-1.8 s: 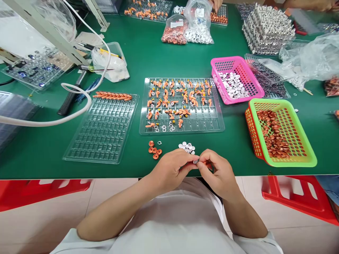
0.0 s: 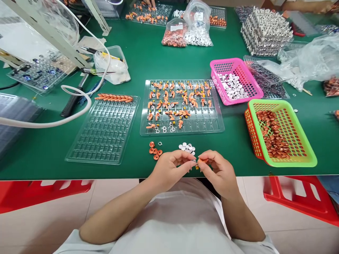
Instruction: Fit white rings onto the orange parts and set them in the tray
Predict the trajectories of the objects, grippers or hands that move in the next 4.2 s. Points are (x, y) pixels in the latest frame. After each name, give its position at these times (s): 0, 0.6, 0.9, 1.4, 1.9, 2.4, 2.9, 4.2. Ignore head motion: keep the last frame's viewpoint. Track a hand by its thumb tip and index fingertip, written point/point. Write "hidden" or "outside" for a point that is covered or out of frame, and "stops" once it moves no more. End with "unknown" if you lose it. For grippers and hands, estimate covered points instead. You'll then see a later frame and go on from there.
orange plastic part with wired white disc: (200, 162) (195, 163) (198, 163) (194, 162) (194, 162) (194, 164) (206, 168) (197, 162)
left hand: (195, 163)/(195, 161) (192, 162)/(193, 164) (193, 163)/(197, 162) (190, 164)/(193, 163) (188, 165)/(192, 166) (189, 168)/(196, 161) (151, 144)/(155, 139) (193, 162)/(195, 155)
right hand: (200, 163)/(199, 160) (197, 165)/(195, 164) (200, 165)/(198, 162) (197, 164)/(195, 166) (195, 165)/(195, 168) (198, 167)/(194, 165) (208, 167)/(207, 170) (204, 168)/(201, 168)

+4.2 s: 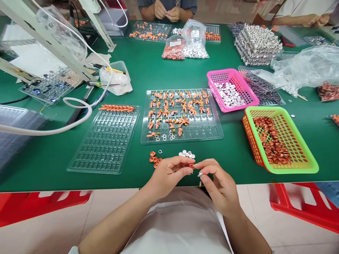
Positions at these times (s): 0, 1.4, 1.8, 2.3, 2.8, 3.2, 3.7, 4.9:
orange plastic part with wired white disc: (197, 170) (195, 170) (193, 171) (189, 170) (193, 169) stops
left hand: (193, 170)/(195, 163) (194, 172)/(198, 170) (192, 173)/(197, 171) (189, 173)/(192, 169) (191, 168)/(192, 163) (192, 171)/(192, 167) (190, 173)/(190, 170) (195, 177)/(196, 174)
right hand: (204, 176)/(200, 176) (198, 169)/(199, 174) (196, 170)/(198, 174) (192, 168)/(195, 171) (196, 172)/(195, 169) (196, 173)/(194, 171) (193, 174)/(192, 172) (198, 166)/(195, 165)

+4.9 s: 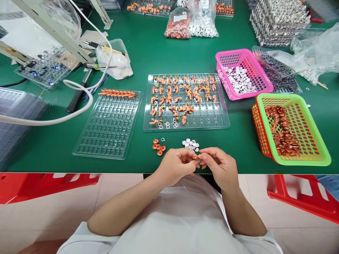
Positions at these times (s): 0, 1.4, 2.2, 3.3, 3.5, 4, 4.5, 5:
orange plastic part with wired white disc: (198, 160) (200, 161) (198, 163) (196, 164) (196, 165) (199, 164) (202, 159) (201, 153)
left hand: (199, 165)/(201, 163) (196, 159)/(201, 155) (200, 165)/(204, 167) (196, 165)/(203, 165) (195, 166)/(202, 167) (198, 167)/(205, 167) (203, 163)/(204, 158) (201, 157)/(203, 153)
right hand: (202, 155)/(199, 154) (206, 158)/(203, 157) (205, 165)/(198, 156) (200, 166)/(198, 167) (200, 168)/(198, 168) (202, 168)/(203, 169) (207, 158)/(208, 159) (206, 158)/(206, 157)

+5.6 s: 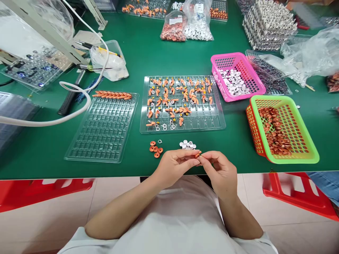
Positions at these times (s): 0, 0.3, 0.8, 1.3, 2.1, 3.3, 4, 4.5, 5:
orange plastic part with wired white disc: (198, 156) (196, 157) (196, 158) (198, 154) (198, 157) (195, 161) (192, 161) (192, 156) (193, 158)
left hand: (200, 162)/(201, 153) (200, 165)/(199, 155) (195, 163)/(200, 157) (197, 158)/(200, 150) (198, 159)/(200, 154) (194, 163)/(196, 160) (190, 164)/(195, 162) (195, 155)/(196, 153) (195, 157)/(196, 153)
right hand: (202, 158)/(203, 158) (201, 160)/(200, 161) (200, 160)/(200, 162) (201, 158)/(199, 158) (201, 157)/(201, 157) (196, 161)/(195, 159) (194, 164)/(195, 163) (200, 162)/(197, 155) (200, 164)/(192, 157)

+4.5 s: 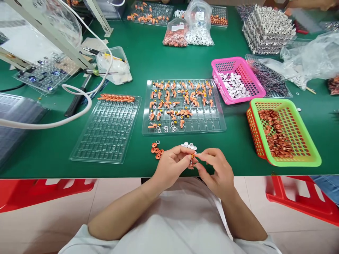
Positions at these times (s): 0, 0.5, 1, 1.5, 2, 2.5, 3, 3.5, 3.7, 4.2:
orange plastic part with wired white disc: (192, 158) (194, 159) (193, 156) (192, 154) (195, 152) (198, 155) (199, 157) (198, 155) stops
right hand: (200, 164)/(197, 156) (200, 166)/(193, 158) (198, 165)/(190, 155) (198, 167)/(190, 156) (199, 159)/(191, 158) (198, 160)/(190, 165) (195, 164)/(191, 160) (197, 162)/(197, 158) (197, 163)/(197, 159) (199, 164)/(198, 156)

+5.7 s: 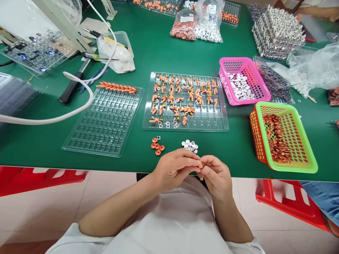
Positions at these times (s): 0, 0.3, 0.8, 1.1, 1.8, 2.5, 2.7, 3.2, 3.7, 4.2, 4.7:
orange plastic part with wired white disc: (201, 166) (200, 166) (199, 168) (200, 168) (198, 164) (199, 164) (199, 164) (199, 166) (197, 163) stops
left hand: (196, 166)/(204, 167) (196, 168)/(203, 168) (196, 170)/(202, 171) (196, 170)/(202, 171) (194, 164)/(202, 161) (194, 163)/(203, 163) (193, 163)/(203, 163) (191, 165)/(202, 165) (195, 165)/(199, 159) stops

